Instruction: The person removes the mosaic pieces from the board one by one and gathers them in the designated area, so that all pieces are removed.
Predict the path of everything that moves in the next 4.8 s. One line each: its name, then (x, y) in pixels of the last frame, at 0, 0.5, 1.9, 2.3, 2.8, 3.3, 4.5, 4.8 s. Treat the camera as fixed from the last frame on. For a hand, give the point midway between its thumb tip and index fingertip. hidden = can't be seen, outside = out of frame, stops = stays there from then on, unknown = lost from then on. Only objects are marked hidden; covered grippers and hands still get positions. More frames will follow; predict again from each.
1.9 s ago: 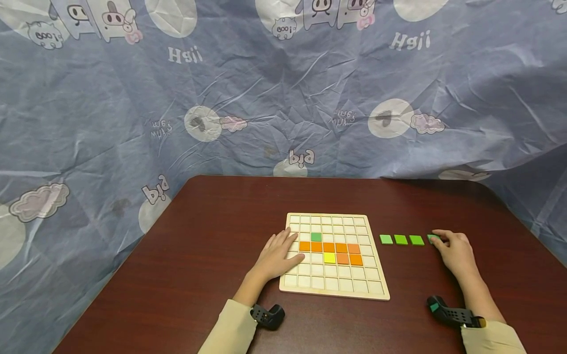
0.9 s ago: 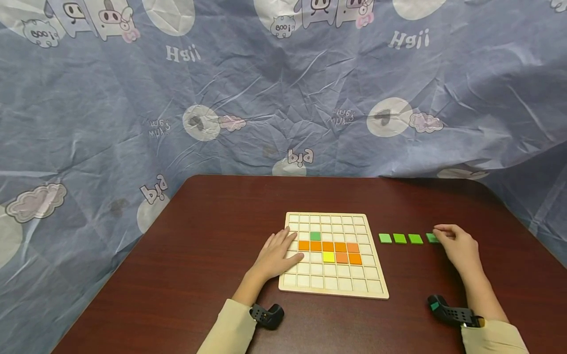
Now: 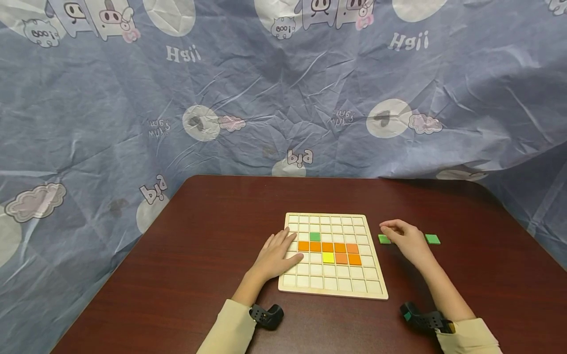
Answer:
mint green square tile: (315, 237) (315, 237) (315, 236) (315, 235) (318, 236) (337, 234) (444, 231) (451, 237)
right hand: (388, 226) (358, 240) (320, 235) (320, 235) (323, 233) (343, 228) (451, 225) (458, 230)

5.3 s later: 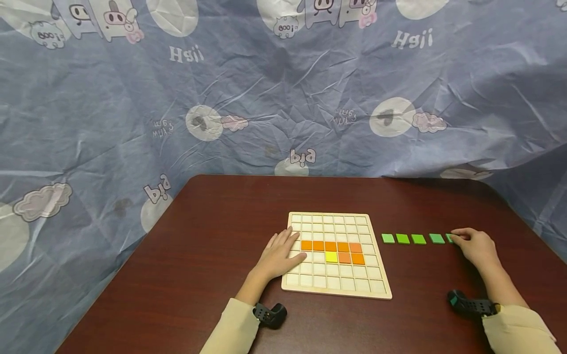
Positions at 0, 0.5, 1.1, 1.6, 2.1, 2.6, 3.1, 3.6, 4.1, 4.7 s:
right hand: (461, 233) (452, 225) (394, 227) (363, 236) (359, 246) (363, 246) stops

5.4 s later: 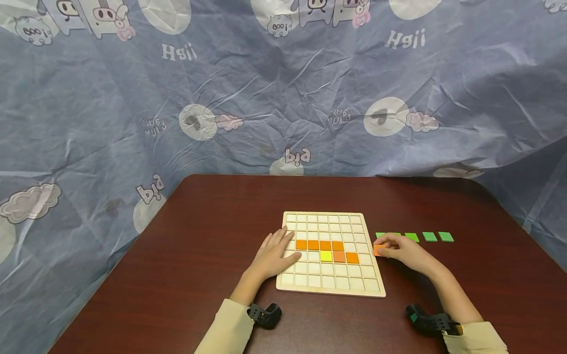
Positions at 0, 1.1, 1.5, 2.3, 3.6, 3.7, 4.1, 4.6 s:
right hand: (381, 248) (389, 249) (389, 248) (366, 247) (347, 245) stops

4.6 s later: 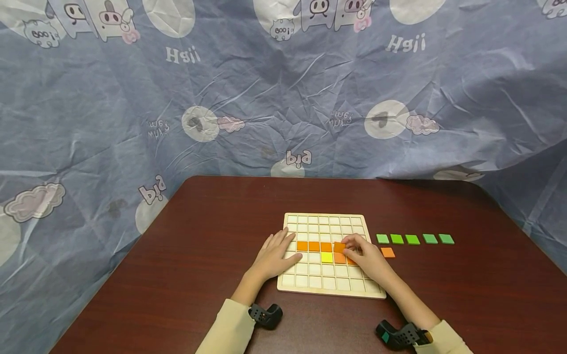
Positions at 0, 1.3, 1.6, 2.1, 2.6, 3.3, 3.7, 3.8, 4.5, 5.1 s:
orange square tile: (340, 248) (389, 242) (403, 248) (403, 251) stops
right hand: (349, 248) (392, 239) (406, 246) (406, 250) (407, 251) (404, 246) (387, 243) (383, 244) (345, 257) (331, 245)

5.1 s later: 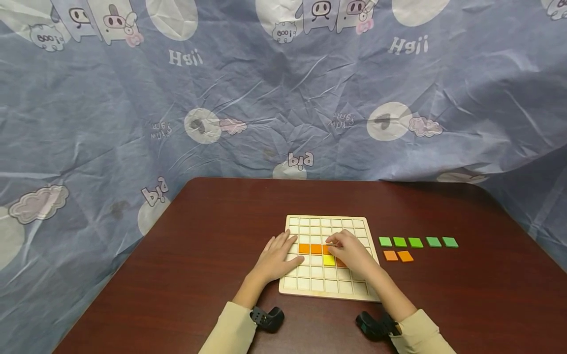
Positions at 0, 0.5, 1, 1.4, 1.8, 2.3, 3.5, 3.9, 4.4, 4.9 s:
orange square tile: (327, 250) (328, 249) (328, 249) (332, 244) (350, 237) (386, 241) (419, 253) stops
right hand: (333, 247) (333, 248) (332, 249) (336, 243) (355, 235) (388, 237) (423, 248) (425, 249) (426, 251) (422, 243)

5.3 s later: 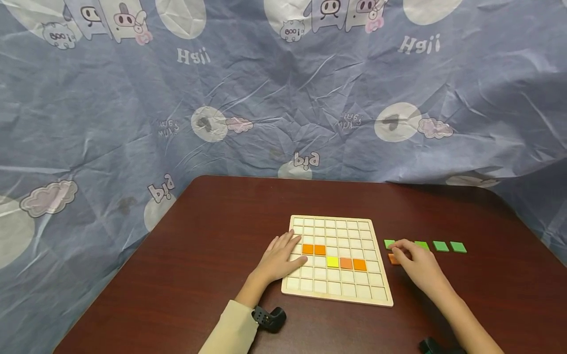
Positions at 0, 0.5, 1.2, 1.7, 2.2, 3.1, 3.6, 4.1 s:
right hand: (397, 249) (354, 247) (327, 245) (325, 248) (326, 248) (326, 249) (326, 248) (329, 240)

